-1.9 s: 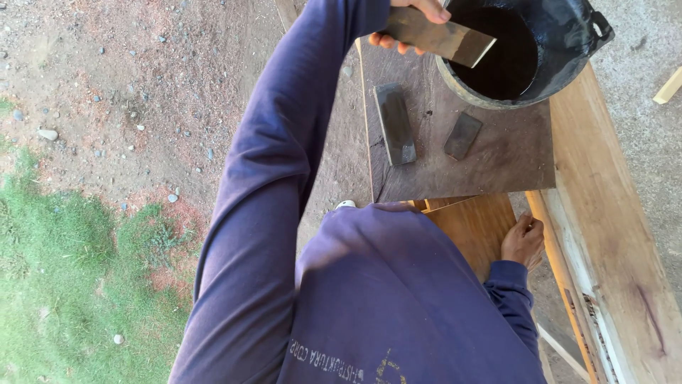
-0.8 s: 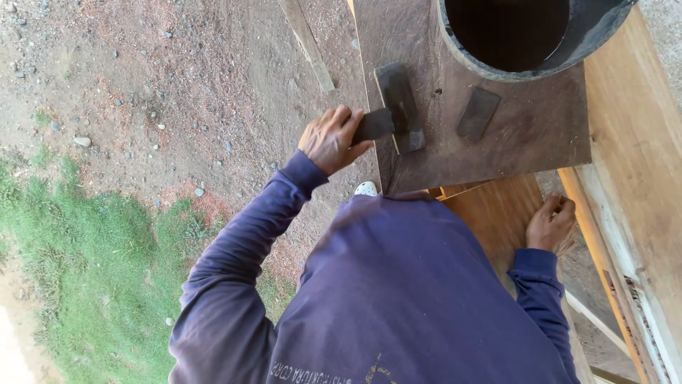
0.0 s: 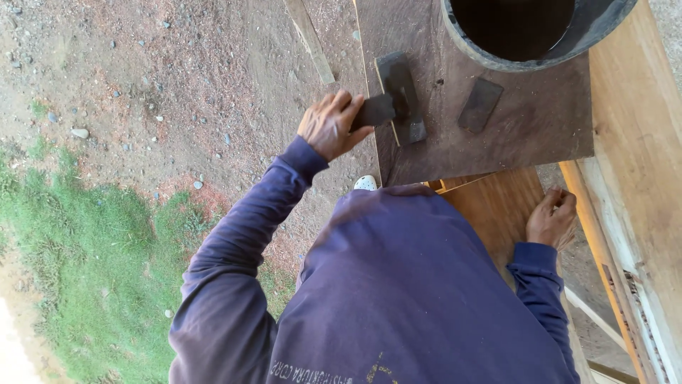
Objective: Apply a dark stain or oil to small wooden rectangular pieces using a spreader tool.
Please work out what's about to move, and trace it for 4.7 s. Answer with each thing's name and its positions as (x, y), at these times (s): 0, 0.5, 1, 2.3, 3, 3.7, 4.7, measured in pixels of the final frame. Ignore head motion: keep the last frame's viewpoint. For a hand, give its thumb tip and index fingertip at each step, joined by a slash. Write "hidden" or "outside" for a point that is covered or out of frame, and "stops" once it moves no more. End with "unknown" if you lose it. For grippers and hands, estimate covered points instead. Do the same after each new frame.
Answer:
flat metal blade: (368, 113) (363, 118) (356, 102) (363, 89) (353, 99) (360, 107) (364, 84)
left hand: (369, 130)/(357, 96) (365, 134)/(353, 99) (363, 122)/(348, 90) (366, 112)/(352, 79) (358, 119)/(346, 86) (363, 121)/(351, 88) (366, 107)/(355, 72)

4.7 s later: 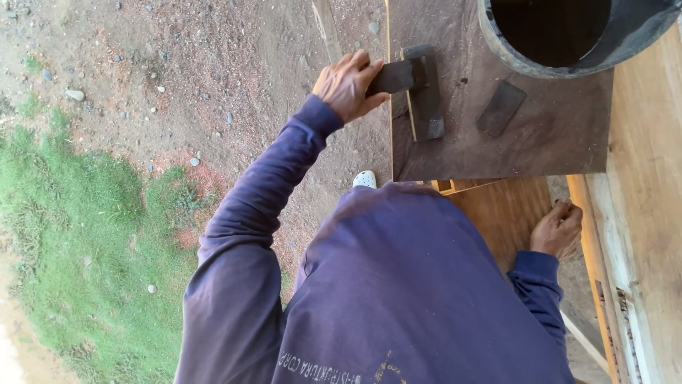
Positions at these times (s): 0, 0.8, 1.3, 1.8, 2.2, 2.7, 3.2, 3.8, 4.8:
flat metal blade: (386, 79) (382, 82) (386, 97) (383, 104) (382, 106) (379, 99) (376, 87) (387, 98) (383, 110)
left hand: (385, 103)/(379, 65) (383, 105)/(375, 70) (384, 115)/(375, 80) (381, 118)/(374, 85) (381, 120)/(374, 85) (380, 116)/(374, 82) (378, 110)/(369, 76) (386, 118)/(378, 83) (382, 125)/(376, 89)

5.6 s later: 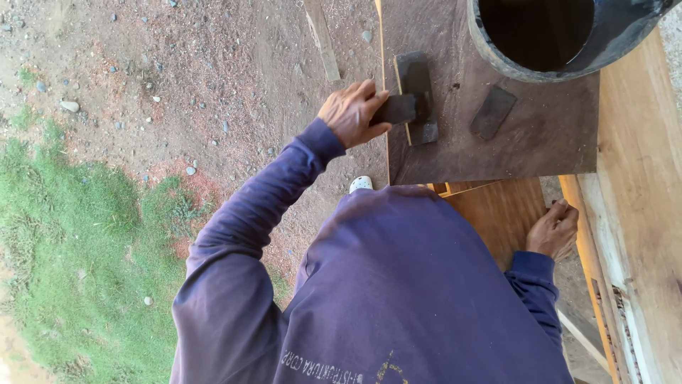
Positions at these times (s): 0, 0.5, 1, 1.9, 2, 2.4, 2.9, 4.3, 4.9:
flat metal blade: (389, 110) (389, 105) (385, 113) (482, 27) (511, 9) (522, 16) (511, 44) (517, 47) (513, 134)
left hand: (386, 126)/(382, 91) (389, 119)/(382, 85) (381, 133)/(372, 104) (468, 45)/(446, 33) (502, 30)/(483, 4) (514, 4)/outside (505, 25)/(507, 9) (514, 46)/(475, 59) (501, 143)/(500, 117)
right hand: (565, 201)/(555, 206) (564, 202)/(555, 209) (566, 202)/(558, 207) (568, 205)/(560, 213) (568, 207)/(561, 215) (563, 206)/(555, 214) (560, 206)/(554, 215) (530, 219)/(537, 211) (487, 197)/(462, 176)

